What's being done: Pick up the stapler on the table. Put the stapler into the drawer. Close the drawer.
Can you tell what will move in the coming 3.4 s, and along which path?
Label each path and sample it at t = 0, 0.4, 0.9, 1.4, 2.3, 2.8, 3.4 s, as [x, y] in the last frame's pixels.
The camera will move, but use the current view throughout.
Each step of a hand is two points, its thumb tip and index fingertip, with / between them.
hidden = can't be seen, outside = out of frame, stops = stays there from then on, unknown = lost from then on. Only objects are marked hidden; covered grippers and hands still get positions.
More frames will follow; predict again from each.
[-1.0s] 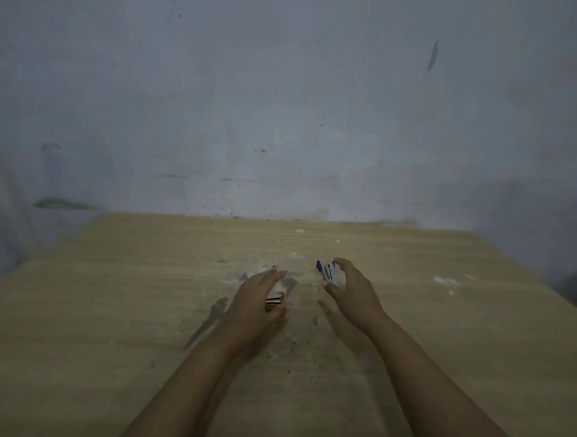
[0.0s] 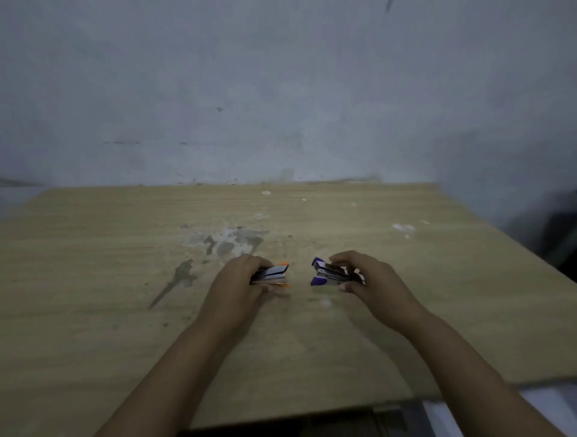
orange-tipped stapler: [269, 275] [455, 401] outside [507, 433] outside outside hidden
purple-tipped stapler: [335, 273] [558, 411] outside [573, 432] outside stops
white desk drawer: [536, 410] [536, 410] [536, 410] [536, 410] [536, 410] [536, 410] [531, 430]
left hand: [272, 291]/[275, 271] [455, 421]/[463, 392] outside/[536, 429] outside/[510, 410] outside outside/[562, 429] outside/[555, 400]
right hand: [341, 289]/[329, 263] [552, 429]/[544, 396] outside outside/[549, 418] outside outside outside

